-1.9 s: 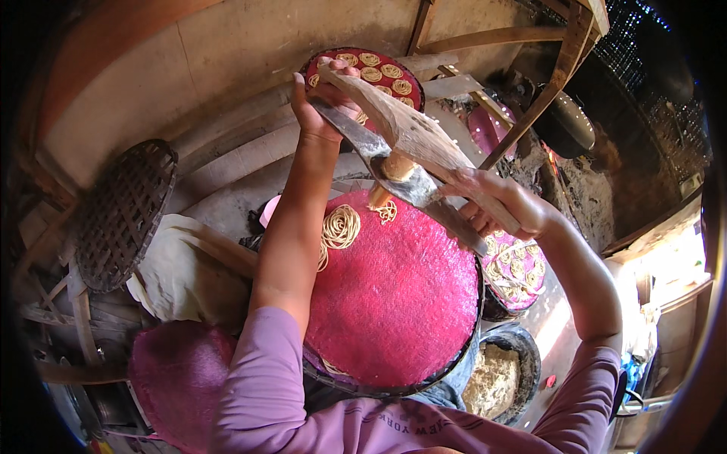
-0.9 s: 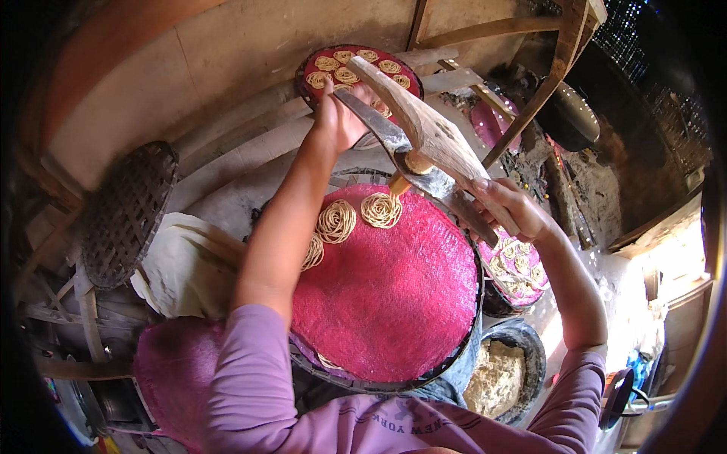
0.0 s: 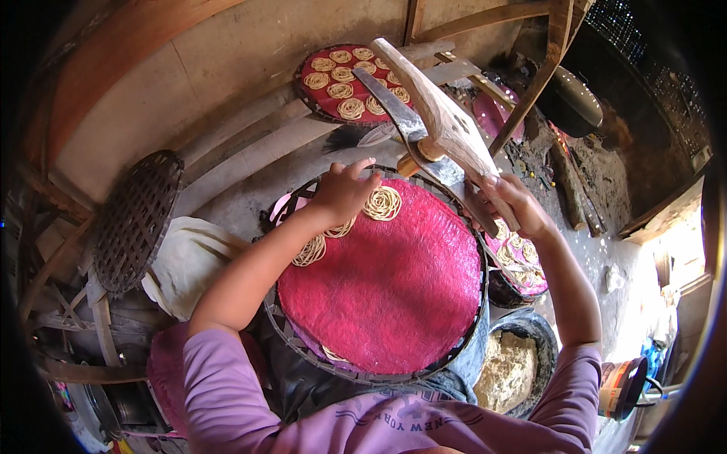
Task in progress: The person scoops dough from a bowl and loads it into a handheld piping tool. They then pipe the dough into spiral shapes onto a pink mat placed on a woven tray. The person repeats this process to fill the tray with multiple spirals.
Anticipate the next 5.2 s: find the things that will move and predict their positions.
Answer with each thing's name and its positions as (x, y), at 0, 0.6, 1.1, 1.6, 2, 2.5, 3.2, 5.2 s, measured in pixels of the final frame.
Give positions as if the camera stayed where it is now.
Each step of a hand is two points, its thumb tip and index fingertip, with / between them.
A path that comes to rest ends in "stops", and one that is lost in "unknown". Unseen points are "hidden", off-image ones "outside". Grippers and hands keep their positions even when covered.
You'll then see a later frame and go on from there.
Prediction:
dough press barrel with grey handles and brass tube: (425, 157) (449, 183) (455, 190) (462, 196) (472, 195) (472, 188) (497, 230) (509, 227)
wooden press plunger with long handle: (450, 128) (477, 146) (472, 155) (481, 166) (497, 171) (496, 167) (530, 201) (526, 209)
left hand: (377, 183)/(373, 166) (352, 67)/(393, 61) (343, 89)/(379, 83) (362, 92)/(390, 90) (427, 141)/(437, 162) (436, 170)/(432, 188) (384, 55)/(458, 59) (468, 206)/(456, 201)
right hand: (489, 178)/(476, 192) (527, 169)/(487, 208) (518, 174)/(499, 207) (523, 191)/(505, 227) (530, 219)/(514, 241) (529, 215)/(510, 234) (566, 240)/(528, 262) (558, 246)/(540, 277)

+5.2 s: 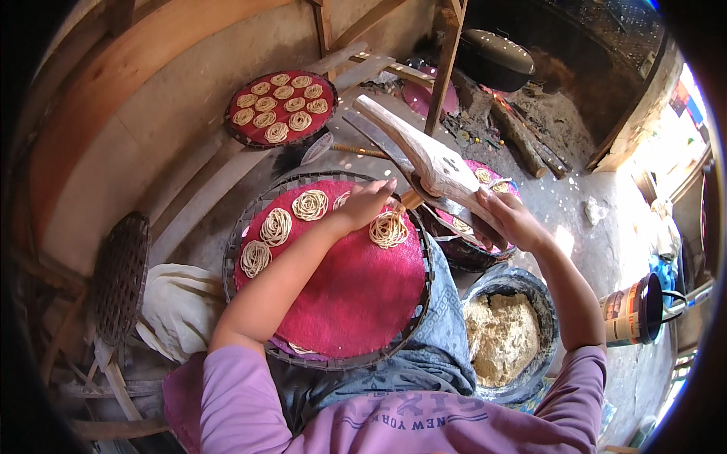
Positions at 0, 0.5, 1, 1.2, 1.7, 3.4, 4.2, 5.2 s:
dough press barrel with grey handles and brass tube: (427, 188) (355, 209) (300, 212) (314, 207) (325, 214) (349, 220) (376, 232) (394, 206)
wooden press plunger with long handle: (438, 166) (378, 180) (304, 182) (318, 179) (329, 188) (354, 192) (384, 204) (408, 184)
left hand: (393, 184)/(388, 184) (210, 122)/(268, 84) (195, 168)/(211, 149) (201, 168)/(216, 154) (214, 166)/(236, 147) (233, 162)/(260, 132) (255, 153)/(287, 135) (346, 245)/(344, 223)
right hand: (483, 189)/(480, 226) (438, 185)/(428, 230) (327, 176)/(348, 221) (334, 169)/(363, 213) (357, 182)/(383, 224) (389, 192)/(409, 236) (419, 203)/(440, 242) (456, 198)/(455, 233)

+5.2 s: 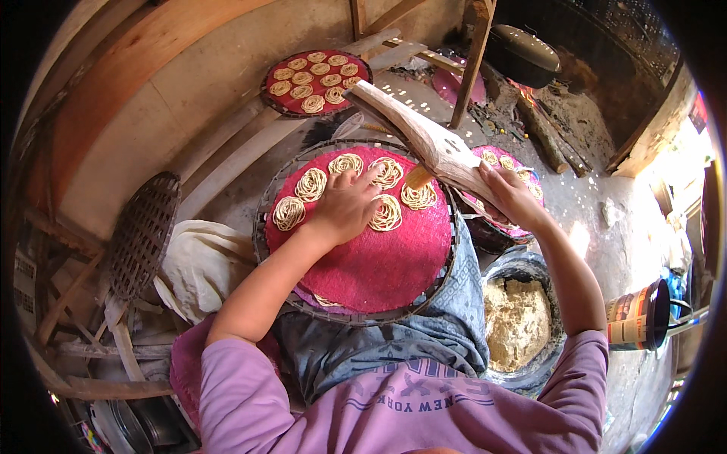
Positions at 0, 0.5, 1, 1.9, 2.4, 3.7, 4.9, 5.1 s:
dough press barrel with grey handles and brass tube: (427, 168) (455, 284) (536, 310) (578, 220) (574, 205) (581, 274) (591, 258) (578, 232)
wooden press plunger with long handle: (441, 150) (477, 280) (567, 321) (542, 286) (542, 286) hidden hidden hidden
dough-covered scooping knife: hidden hidden hidden (487, 329) (484, 322) (608, 300) (618, 291) (613, 298)
left hand: (378, 206)/(377, 187) (488, 312)/(504, 299) (515, 335)/(528, 338) (581, 263)/(592, 245) (584, 245)/(589, 220) (582, 272)/(601, 255) (593, 256)/(611, 237) (580, 231)/(593, 214)
right hand: (483, 164)/(481, 199) (533, 277)/(519, 272) (564, 305)/(578, 277) (480, 337)/(485, 337) (473, 331)/(475, 328) (607, 318)/(611, 301) (624, 318)/(629, 297) (622, 337)/(624, 318)

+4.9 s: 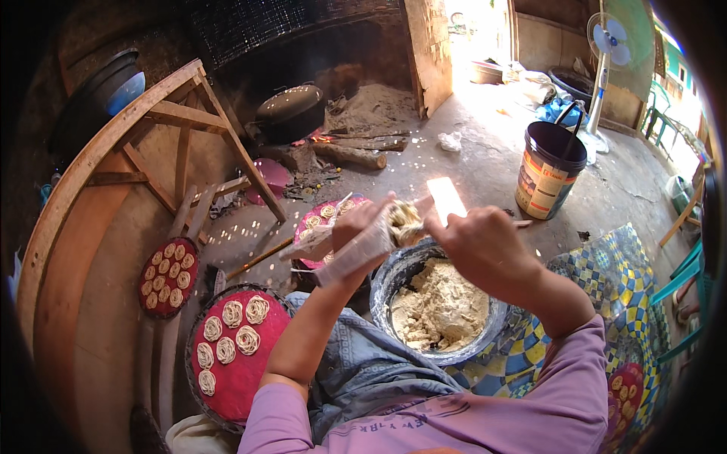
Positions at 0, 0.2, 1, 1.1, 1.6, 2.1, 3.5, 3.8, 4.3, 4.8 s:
dough press barrel with grey handles and brass tube: (392, 227) (366, 223) (356, 216) (365, 208) (261, 212) (250, 342) (201, 363) (202, 358) (189, 360) (198, 359)
wooden press plunger with long handle: hidden hidden hidden hidden (327, 297) (262, 311) (164, 341) (166, 342) (162, 343) (172, 347)
dough-covered scooping knife: (416, 230) (428, 234) (415, 217) (405, 219) hidden hidden hidden hidden hidden hidden
left hand: (394, 223)/(390, 195) (369, 220)/(362, 199) (367, 214)/(359, 192) (368, 207)/(358, 184) (279, 204)/(279, 198) (264, 339)/(250, 328) (132, 350)/(135, 322) (144, 364)/(141, 339) (131, 371)/(128, 344) (137, 363)/(134, 342)
right hand: (453, 235)/(436, 219) (479, 241)/(463, 230) (452, 245)/(446, 229) (434, 249)/(427, 236) (403, 276)/(385, 273) (347, 251)/(322, 270) (192, 315)/(231, 351) (176, 321)/(220, 328) (174, 329)/(208, 332) (196, 328)/(230, 340)

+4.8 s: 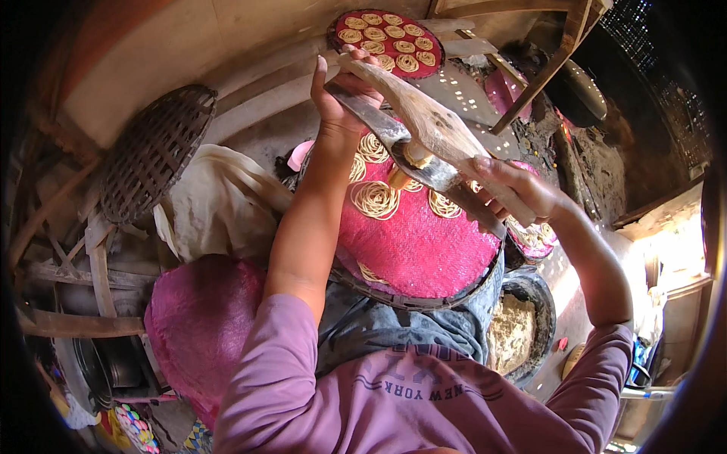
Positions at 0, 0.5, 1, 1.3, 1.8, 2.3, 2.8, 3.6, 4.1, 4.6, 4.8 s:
dough press barrel with grey handles and brass tube: (415, 162) (424, 156) (429, 148) (451, 158) (455, 191) (448, 196) (462, 193) (468, 202) (469, 196) (495, 193) (500, 195)
wooden press plunger with long handle: (437, 127) (462, 130) (465, 126) (491, 141) (490, 154) (480, 165) (486, 161) (500, 185) (500, 181) (530, 189) (535, 191)
left hand: (306, 61)/(347, 44) (397, 139)/(399, 143) (382, 172)/(383, 152) (374, 169)/(368, 127) (352, 53)/(414, 44) (365, 75)/(400, 73) (340, 72)/(377, 66) (431, 152)/(432, 157) (430, 178)/(418, 180) (417, 205)/(413, 195) (415, 199)/(407, 195)
right hand: (481, 155)/(459, 191) (505, 175)/(469, 188) (499, 177)/(472, 189) (525, 196)/(499, 200) (534, 182)/(489, 225) (522, 186)/(486, 225) (533, 185)/(509, 231) (532, 221)/(509, 247) (530, 221)/(506, 243) (551, 231)/(521, 248) (555, 236)/(525, 250)

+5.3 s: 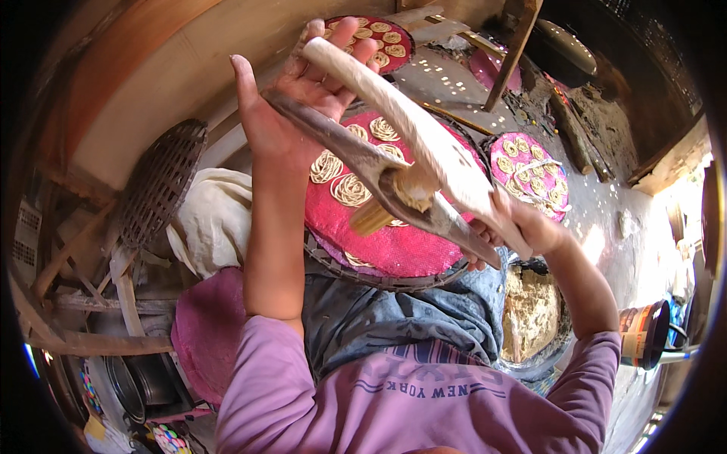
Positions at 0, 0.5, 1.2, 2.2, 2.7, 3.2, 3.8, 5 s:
dough press barrel with grey handles and brass tube: (400, 193) (363, 191) (382, 207) (396, 188) (400, 187) (428, 213) (426, 231) (470, 210)
wooden press plunger with long handle: (441, 157) (365, 155) (389, 175) (420, 166) (434, 163) (445, 188) (443, 206) (498, 200)
left hand: (238, 62)/(327, 32) (240, 131)/(267, 120) (259, 126)/(285, 121) (358, 191)/(366, 189) (232, 126)/(291, 98) (307, 110)/(344, 118) (288, 115)/(323, 126) (425, 244)/(422, 219)
right hand: (498, 186)/(461, 226) (410, 165)/(420, 220) (441, 187)/(448, 232) (466, 195)/(449, 212) (485, 197)/(462, 219) (492, 202)/(492, 258) (497, 222)/(491, 273) (533, 227)/(511, 249)

